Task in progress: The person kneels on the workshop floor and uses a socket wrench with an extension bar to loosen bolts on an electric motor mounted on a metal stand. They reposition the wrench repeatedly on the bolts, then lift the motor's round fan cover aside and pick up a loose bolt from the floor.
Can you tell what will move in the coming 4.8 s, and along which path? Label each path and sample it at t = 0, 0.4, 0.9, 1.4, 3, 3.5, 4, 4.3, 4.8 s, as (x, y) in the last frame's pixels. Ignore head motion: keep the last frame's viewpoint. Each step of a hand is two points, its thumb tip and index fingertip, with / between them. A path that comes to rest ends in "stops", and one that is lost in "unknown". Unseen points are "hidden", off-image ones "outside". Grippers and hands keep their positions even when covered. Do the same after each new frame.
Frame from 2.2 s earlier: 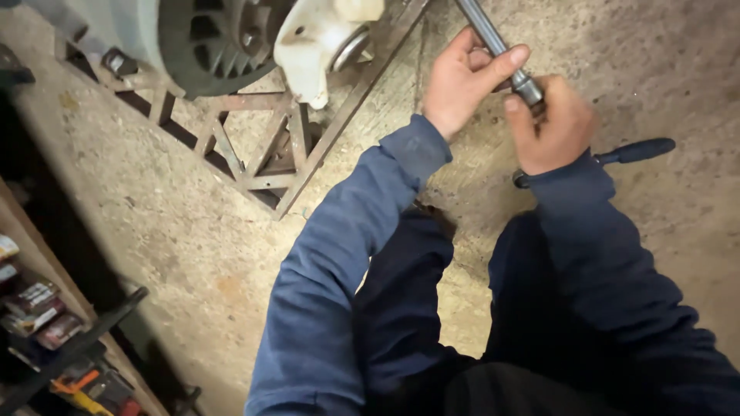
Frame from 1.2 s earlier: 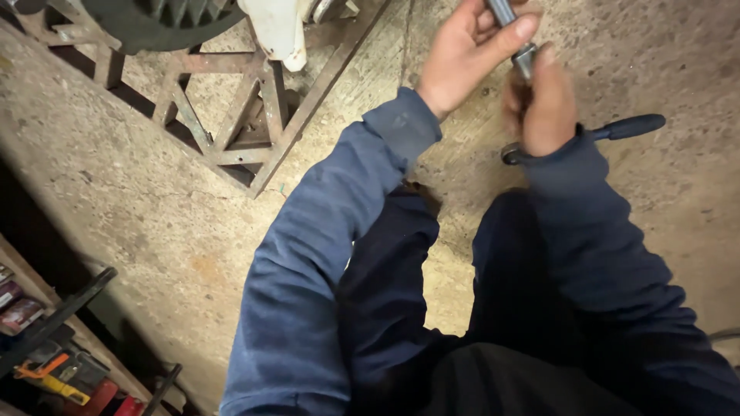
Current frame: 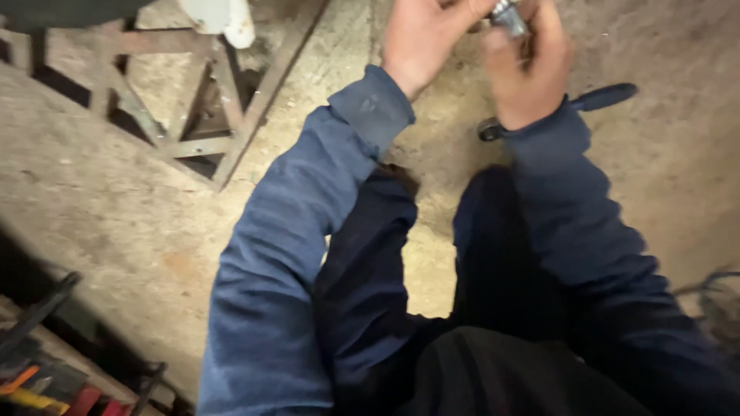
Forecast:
ratchet wrench with blue handle: (575, 105) (575, 105) (575, 105) (575, 105) (575, 105) (575, 105) (563, 91) (538, 109) (482, 190)
steel extension bar with socket: (502, 9) outside outside outside (499, 4) (540, 24) (443, 86) (432, 105) (397, 111)
left hand: (485, 2)/(497, 1) outside outside outside outside (510, 5)/(510, 11) (410, 156)/(416, 151) (412, 176)/(415, 167) (406, 148)/(414, 147)
right hand: (494, 43)/(506, 32) (520, 30)/(495, 39) (495, 45)/(503, 37) (504, 50)/(515, 27) (486, 11)/outside (516, 35)/(534, 44) (504, 118)/(508, 81) (513, 105)/(516, 82) (444, 209)/(459, 189)

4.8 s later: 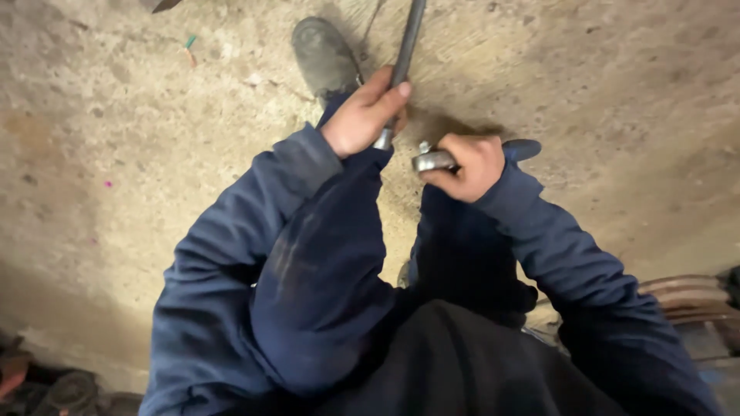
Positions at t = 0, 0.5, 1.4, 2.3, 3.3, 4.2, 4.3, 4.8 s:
ratchet wrench with blue handle: (476, 156) (440, 155) (465, 139) (475, 101) (501, 88) (545, 35) (564, 27) outside
steel extension bar with socket: (409, 42) (399, 40) outside outside outside outside outside outside
left hand: (406, 88)/(410, 92) (413, 80)/(406, 82) (431, 78)/(422, 64) outside outside (412, 6)/(426, 26) (414, 5)/(428, 19) outside
right hand: (421, 170)/(442, 152) (383, 172)/(411, 156) (403, 160)/(437, 137) (416, 109)/(441, 78) (415, 105)/(444, 61) outside outside outside

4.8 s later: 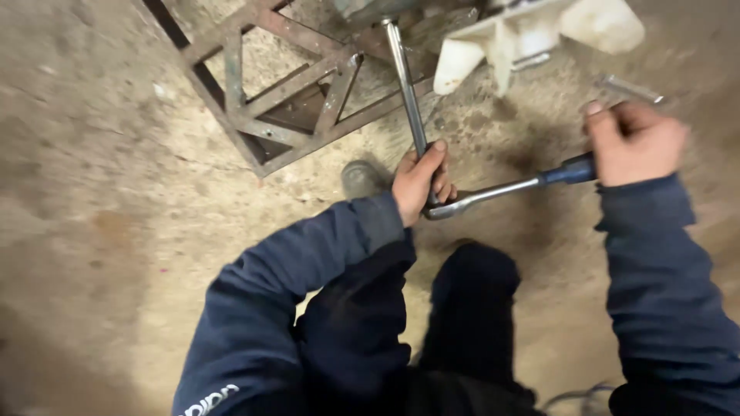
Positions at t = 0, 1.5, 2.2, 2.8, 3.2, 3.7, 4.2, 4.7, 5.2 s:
ratchet wrench with blue handle: (538, 181) (537, 162) (512, 168) (585, 165) (629, 126) (688, 103) (674, 109) (674, 103) (582, 117)
steel extension bar with socket: (410, 104) (429, 113) (415, 120) (465, 74) (487, 28) (490, 23) (490, 21) (491, 22) (480, 34)
left hand: (440, 147)/(442, 169) (462, 139)/(462, 156) (436, 136)/(434, 155) (481, 120)/(476, 140) (503, 73)/(498, 95) (507, 68)/(504, 92) (509, 68)/(506, 90) (514, 62)/(511, 85) (504, 75)/(501, 95)
right hand: (593, 114)/(590, 137) (585, 91)/(576, 108) (582, 103)/(574, 107) (683, 133)/(677, 136) (725, 118)/outside outside outside outside (643, 68)/(635, 82)

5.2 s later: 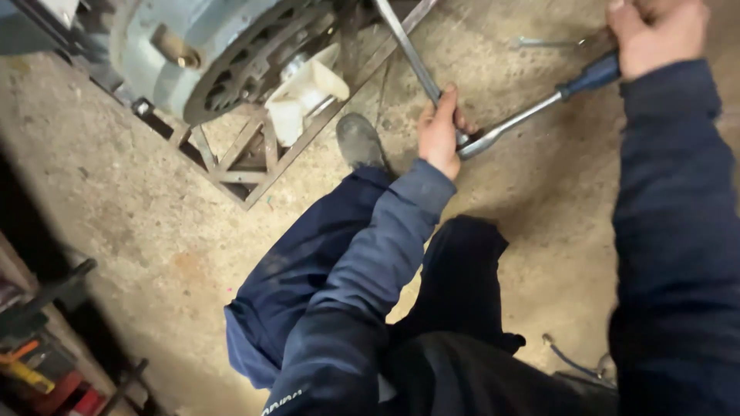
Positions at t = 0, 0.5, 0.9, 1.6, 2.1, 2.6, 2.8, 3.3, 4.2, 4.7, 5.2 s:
ratchet wrench with blue handle: (560, 94) (572, 111) (590, 131) (586, 76) (579, 67) (571, 75) (596, 98) (586, 135) (480, 325) (488, 271) outside
steel extension bar with socket: (414, 60) (421, 52) (433, 50) (430, 59) (425, 58) (432, 53) (428, 55) (376, 14) outside outside outside
left hand: (451, 89)/(456, 107) (457, 85)/(465, 101) (467, 76)/(473, 94) (464, 85)/(472, 101) (464, 86)/(473, 100) (463, 77)/(471, 88) (467, 93)/(474, 109) (426, 73)/(437, 99) (438, 42)/(454, 65) (437, 46)/(451, 68) (463, 54)/(475, 64)
right hand: (614, 21)/(614, 35) (667, 45)/(663, 48) outside/(719, 44) outside outside outside outside outside (572, 363)/(581, 356) (661, 286)/(664, 237) outside

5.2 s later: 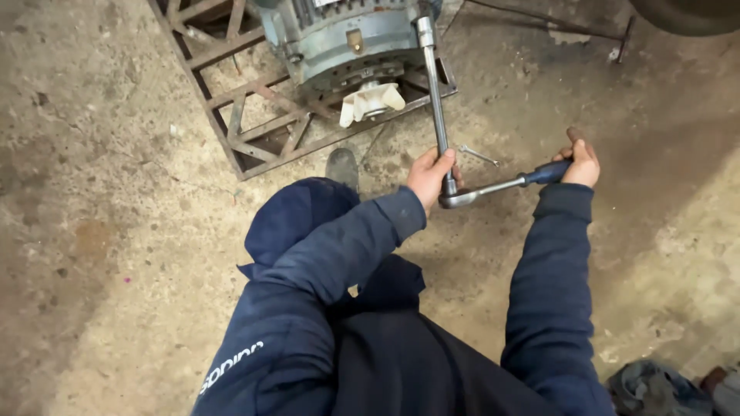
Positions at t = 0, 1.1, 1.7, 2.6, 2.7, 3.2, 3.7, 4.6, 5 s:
ratchet wrench with blue handle: (520, 180) (510, 194) (502, 212) (468, 196) (470, 195) (470, 202) (458, 205) (477, 195) (468, 195)
steel extension bar with socket: (437, 106) (411, 109) (418, 122) (369, 135) (369, 136) (370, 131) (366, 133) (381, 133) (369, 137)
left hand: (450, 154)/(453, 164) (431, 149)/(434, 162) (432, 162)/(438, 174) (387, 170)/(391, 179) (388, 170)/(392, 179) (387, 166)/(391, 175) (385, 167)/(388, 177) (399, 163)/(399, 171) (390, 174)/(394, 183)
right hand: (584, 141)/(573, 132) (615, 174)/(587, 191) (602, 192)/(582, 186) (539, 151)/(533, 146) (540, 150)/(534, 145) (545, 165)/(541, 157) (534, 186)/(528, 166) (494, 204)/(501, 189) (479, 192)/(487, 181)

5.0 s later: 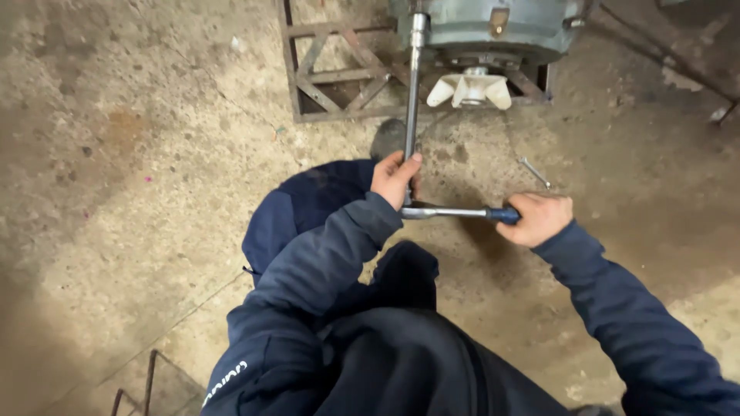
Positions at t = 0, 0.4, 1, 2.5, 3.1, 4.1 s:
ratchet wrench with blue handle: (487, 214) (469, 209) (548, 277) outside hidden hidden
steel extension bar with socket: (413, 110) (413, 112) (512, 177) outside hidden hidden
left hand: (418, 159)/(418, 169) (416, 160)/(417, 178) (524, 225)/(516, 217) outside (629, 114)/(624, 114) outside
right hand: (500, 216)/(513, 208) (478, 220)/(480, 205) (521, 279)/(537, 266) outside unknown

